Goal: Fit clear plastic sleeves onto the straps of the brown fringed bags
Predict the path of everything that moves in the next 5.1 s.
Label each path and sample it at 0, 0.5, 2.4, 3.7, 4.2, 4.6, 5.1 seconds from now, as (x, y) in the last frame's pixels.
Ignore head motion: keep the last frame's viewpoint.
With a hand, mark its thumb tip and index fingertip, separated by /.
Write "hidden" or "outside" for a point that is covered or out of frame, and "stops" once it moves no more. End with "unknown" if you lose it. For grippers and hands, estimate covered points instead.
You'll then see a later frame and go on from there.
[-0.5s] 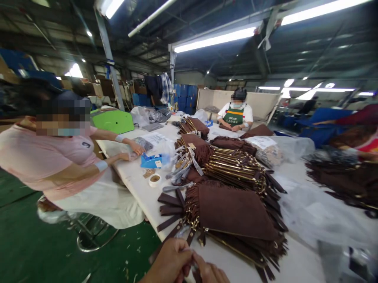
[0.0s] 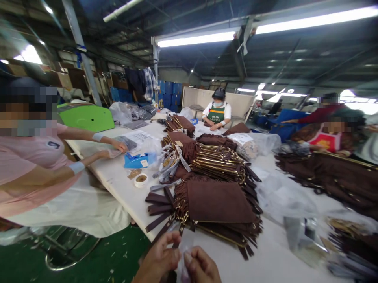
clear plastic sleeve: (182, 265) (175, 253) (176, 267) (177, 251) (179, 250) stops
left hand: (178, 246)/(178, 238) (182, 236)/(180, 248) (177, 272)/(175, 279) (175, 254)/(173, 263) (175, 254)/(174, 261) (176, 253)/(176, 261) (178, 253)/(179, 256)

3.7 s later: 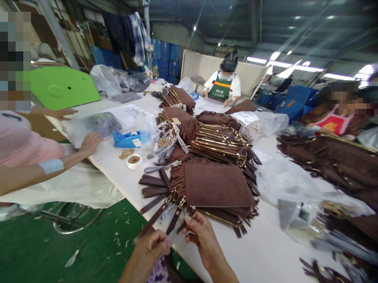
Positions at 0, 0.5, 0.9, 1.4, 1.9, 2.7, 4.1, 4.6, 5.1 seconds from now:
clear plastic sleeve: (172, 239) (174, 238) (176, 239) (177, 238) (182, 239) (189, 229) (193, 222) stops
short brown bag strap: (184, 224) (182, 225) (184, 225) (184, 224) (188, 223) (191, 218) stops
left hand: (170, 241)/(168, 248) (170, 241)/(169, 246) (171, 241)/(171, 247) (174, 240)/(175, 241) (187, 229)/(184, 237) (191, 219)/(193, 219) (196, 210)/(194, 212) (195, 211)/(191, 210) (194, 213)/(190, 215)
right hand: (187, 216)/(188, 221) (186, 217)/(188, 219) (185, 218)/(188, 220) (185, 218)/(188, 222) (196, 211)/(195, 217) (197, 208)/(199, 215) (198, 214)/(196, 218) (200, 212)/(199, 217) (199, 211)/(197, 216)

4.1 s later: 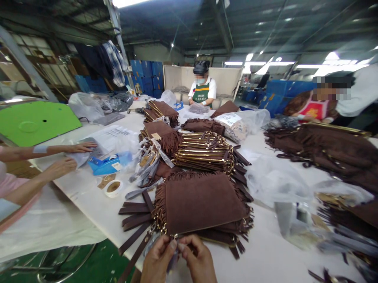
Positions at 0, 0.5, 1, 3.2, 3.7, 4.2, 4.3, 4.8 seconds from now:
clear plastic sleeve: (174, 256) (175, 258) (173, 260) hidden hidden (168, 259) (163, 265) (160, 261)
short brown bag strap: (174, 252) (175, 253) (173, 255) hidden hidden (170, 255) (165, 261) (162, 257)
small piece of clear tape: hidden hidden hidden (313, 226) (314, 237) (279, 251) (232, 252) (169, 250)
right hand: (180, 244)/(180, 249) (182, 242)/(181, 248) (180, 240)/(180, 247) (317, 224)/(319, 232) (320, 240)/(318, 249) (279, 254)/(276, 256) (238, 261)/(234, 263) (176, 256)/(169, 260)

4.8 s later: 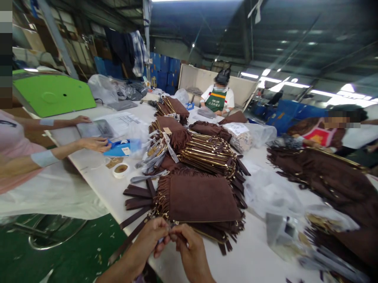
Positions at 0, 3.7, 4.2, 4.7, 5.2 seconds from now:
clear plastic sleeve: (162, 238) hidden hidden (177, 247) (171, 248)
short brown bag strap: (164, 235) hidden hidden (178, 244) (172, 242)

